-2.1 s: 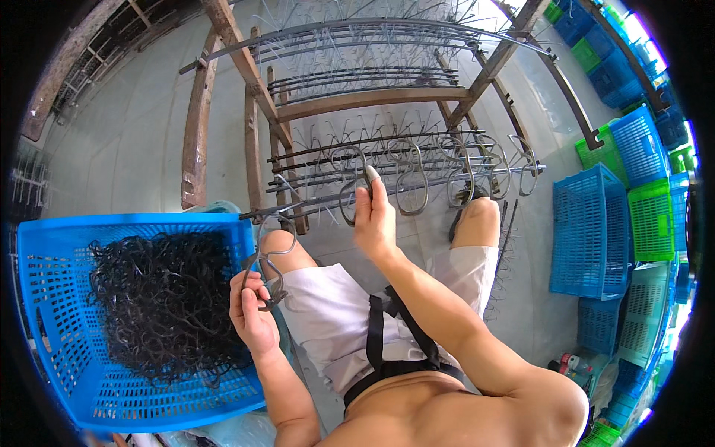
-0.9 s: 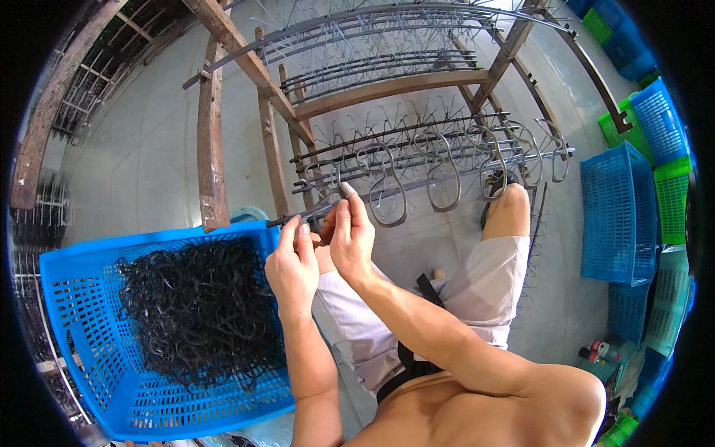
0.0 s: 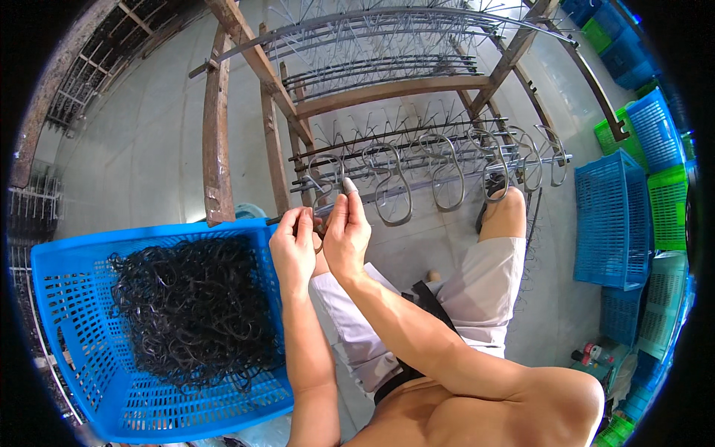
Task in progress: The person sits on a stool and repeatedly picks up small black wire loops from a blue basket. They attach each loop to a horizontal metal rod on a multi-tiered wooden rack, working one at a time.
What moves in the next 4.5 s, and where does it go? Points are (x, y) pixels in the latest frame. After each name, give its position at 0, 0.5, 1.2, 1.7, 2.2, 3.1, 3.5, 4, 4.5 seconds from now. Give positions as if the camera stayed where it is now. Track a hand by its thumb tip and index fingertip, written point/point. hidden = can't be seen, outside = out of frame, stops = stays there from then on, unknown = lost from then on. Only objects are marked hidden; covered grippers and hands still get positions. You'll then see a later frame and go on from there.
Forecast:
black eyeglass frame: hidden (312, 256) (312, 245) (323, 315) (380, 327) (562, 179) (555, 164) (548, 160) (546, 158)
left hand: (306, 211)/(310, 212) (304, 212)/(314, 219) (299, 217)/(306, 218) (310, 304)/(301, 276) (384, 328)/(372, 280) (234, 276)/(212, 264) (232, 266)/(211, 260) (237, 265)/(243, 264) (228, 268)/(234, 265)
right hand: (338, 199)/(343, 182) (326, 208)/(334, 185) (335, 208)/(342, 197) (364, 292)/(366, 263) (387, 329)/(395, 309) (577, 181)/(568, 179) (569, 174)/(562, 170) (564, 167)/(558, 163) (561, 163)/(554, 156)

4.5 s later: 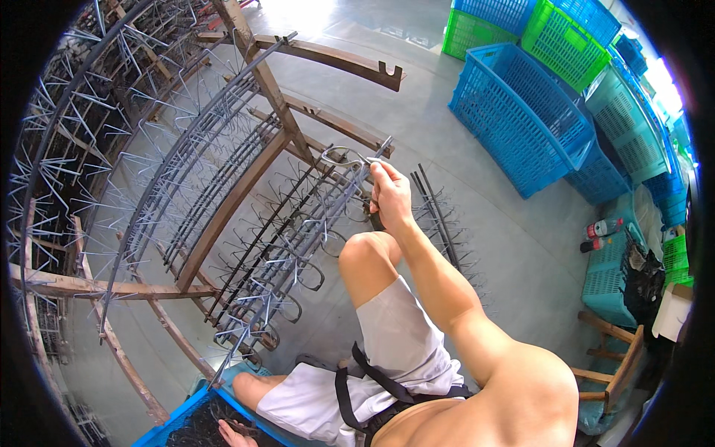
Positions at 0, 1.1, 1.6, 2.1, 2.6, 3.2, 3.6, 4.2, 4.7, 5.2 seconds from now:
bunch of black eyeglass frames: (232, 422) (224, 426) (260, 402) (291, 354) (323, 364) (314, 358) (341, 357) (325, 352) (319, 348) (311, 343)
black eyeglass frame: hidden hidden hidden hidden hidden (336, 208) (330, 202) (322, 211) (319, 220) (325, 211)
left hand: (219, 421)/(223, 415) (222, 446)/(219, 437) (272, 423)/(258, 415) (318, 375)/(305, 369) (322, 394)/(326, 376) (311, 389)/(299, 367) (322, 389)/(308, 366) (298, 377)/(298, 363) (293, 374)/(291, 358) (305, 371)/(302, 355)
right hand: (375, 166)/(366, 164) (367, 168)/(365, 158) (368, 162)/(364, 163) (322, 374)/(299, 343) (342, 372)/(324, 350) (355, 200)/(348, 198) (349, 197)/(341, 198) (335, 203)/(328, 196) (326, 217)/(323, 206) (338, 216)/(343, 202)

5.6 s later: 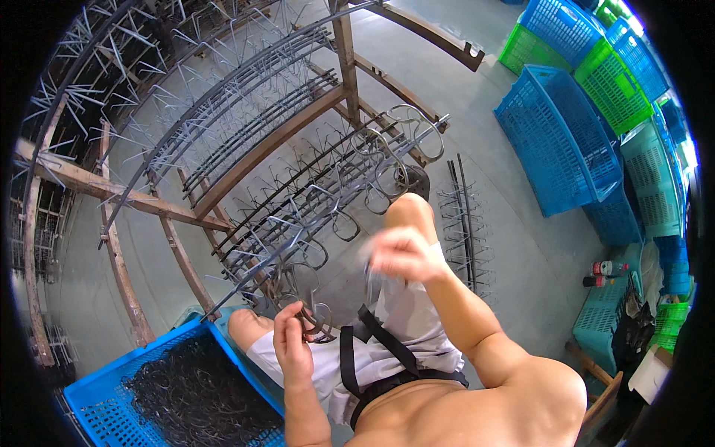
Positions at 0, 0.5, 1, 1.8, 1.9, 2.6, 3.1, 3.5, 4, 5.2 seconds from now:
bunch of black eyeglass frames: (299, 299) (318, 291) (327, 300) (306, 304) (297, 301) (299, 313) (295, 316) (282, 321) (276, 322) hidden
black eyeglass frame: (371, 274) (335, 192) (325, 197) (336, 194) stops
black eyeglass frame: hidden hidden hidden (333, 305) (328, 312) (299, 224) (297, 224) stops
left hand: (301, 321)/(297, 304) (325, 322)/(296, 296) (313, 322)/(310, 304) (317, 321)/(314, 310) (318, 325)/(316, 315) (306, 340)/(294, 323) (296, 337)/(292, 333) (292, 338)/(285, 331) (290, 331)/(280, 332) (256, 348)/(262, 353)
right hand: (367, 256)/(358, 248) (358, 182)/(350, 177) (337, 193)/(337, 181) (343, 235)/(343, 209) (336, 290)/(325, 269) (323, 220)/(317, 208) (314, 222)/(310, 209) (303, 229)/(302, 212) (314, 246)/(318, 219) (275, 254)/(274, 240)

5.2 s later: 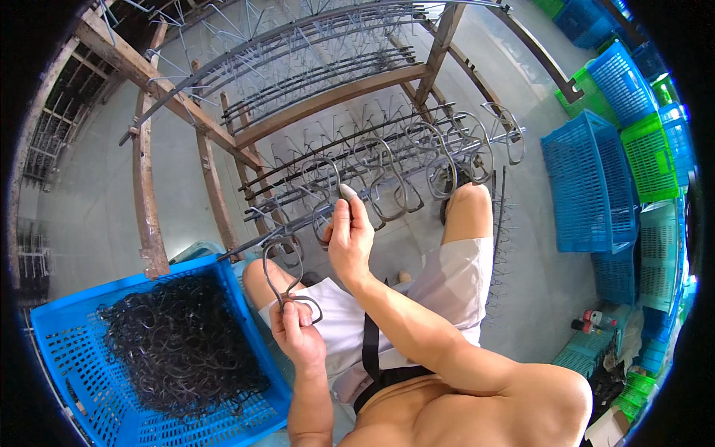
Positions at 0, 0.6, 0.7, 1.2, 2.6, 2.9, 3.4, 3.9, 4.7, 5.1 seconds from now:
black eyeglass frame: (290, 282) (282, 283) (286, 283) (289, 282) (282, 221) (282, 220) (277, 220) (276, 225) (274, 240) (271, 236)
left hand: (287, 304)/(293, 311) (275, 305)/(282, 306) (278, 306)/(284, 307) (283, 305)/(291, 302) (262, 245)/(264, 236) (268, 247)/(264, 235) (260, 245)/(263, 237) (259, 241)/(265, 241) (245, 206)/(249, 215) (243, 255)/(244, 240)
right hand: (339, 203)/(340, 188) (328, 207)/(334, 187) (330, 205)/(336, 186) (326, 204)/(330, 186) (293, 226)/(297, 206) (291, 230)/(295, 210) (279, 233)/(286, 208) (275, 237)/(282, 209) (428, 302)/(405, 288) (509, 151)/(509, 132)

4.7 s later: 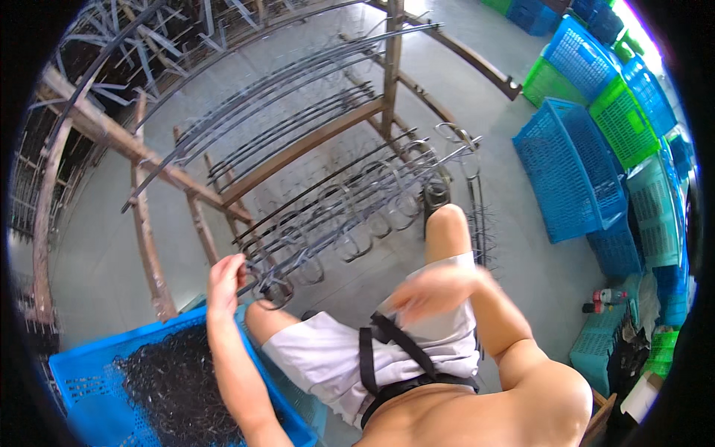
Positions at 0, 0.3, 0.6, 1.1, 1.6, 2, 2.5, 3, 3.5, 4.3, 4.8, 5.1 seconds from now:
hooked metal rod with eyeglass frames: (357, 218) (356, 219) (345, 200) (317, 138) (310, 140) stops
hooked metal rod: (268, 89) (268, 89) (268, 89) (268, 89) (283, 77) (384, 193) (357, 216) stops
black eyeglass frame: (460, 148) (467, 147) (466, 121) hidden hidden hidden hidden hidden hidden hidden hidden hidden
black eyeglass frame: (266, 282) (264, 278) (249, 249) (212, 201) hidden hidden hidden hidden hidden hidden hidden hidden
bunch of black eyeglass frames: hidden hidden hidden hidden hidden hidden hidden hidden hidden (227, 389) (200, 387) (221, 395)
left hand: (237, 254)/(242, 262) (242, 297)/(241, 284) (220, 263)/(215, 249) (207, 223)/(199, 216) (137, 180)/(150, 172) (168, 271)/(179, 252) (249, 271)/(259, 268) (244, 326)/(237, 325) (229, 382)/(240, 397) (248, 374)/(235, 376) (203, 401)/(202, 398) (231, 393)/(223, 387)
right hand: (410, 321)/(389, 311) (478, 164)/(474, 145) (480, 135)/(472, 125) (421, 93)/(418, 90) (425, 15)/(406, 19) (529, 128)/(517, 130) (469, 150)/(463, 157) (394, 260)/(390, 251) (348, 320)/(348, 315) (340, 320)/(340, 317) (226, 364)/(231, 357) (245, 335)/(254, 328)

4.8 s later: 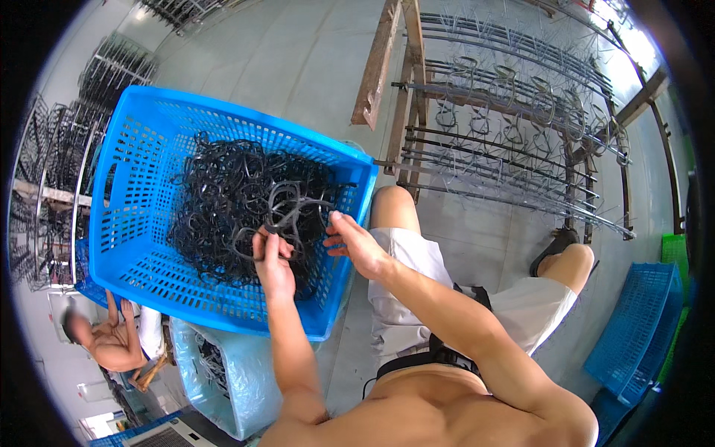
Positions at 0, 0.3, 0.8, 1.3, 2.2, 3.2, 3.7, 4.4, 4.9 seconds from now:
bunch of black eyeglass frames: (281, 218) (307, 240) (431, 286) (432, 275) (529, 264) (519, 295) (521, 291) (497, 338) (533, 290)
black eyeglass frame: hidden hidden hidden (536, 271) (626, 278) (621, 221) stops
black eyeglass frame: hidden hidden hidden hidden hidden hidden hidden (546, 297) (601, 211)
left hand: (272, 232)/(272, 229) (320, 246)/(315, 235) (439, 283)/(453, 274) (447, 281)/(457, 272) (541, 290)/(546, 282) (527, 292)/(520, 295) (530, 294)/(523, 297) (510, 322)/(508, 322) (527, 276)/(520, 261)
right hand: (335, 216)/(334, 215) (388, 206)/(391, 208) (461, 242)/(451, 242) (547, 254)/(543, 247) (628, 275)/(628, 265) (628, 230)/(625, 223) (626, 227)/(623, 220) (569, 297)/(567, 277) (612, 222)/(608, 213)

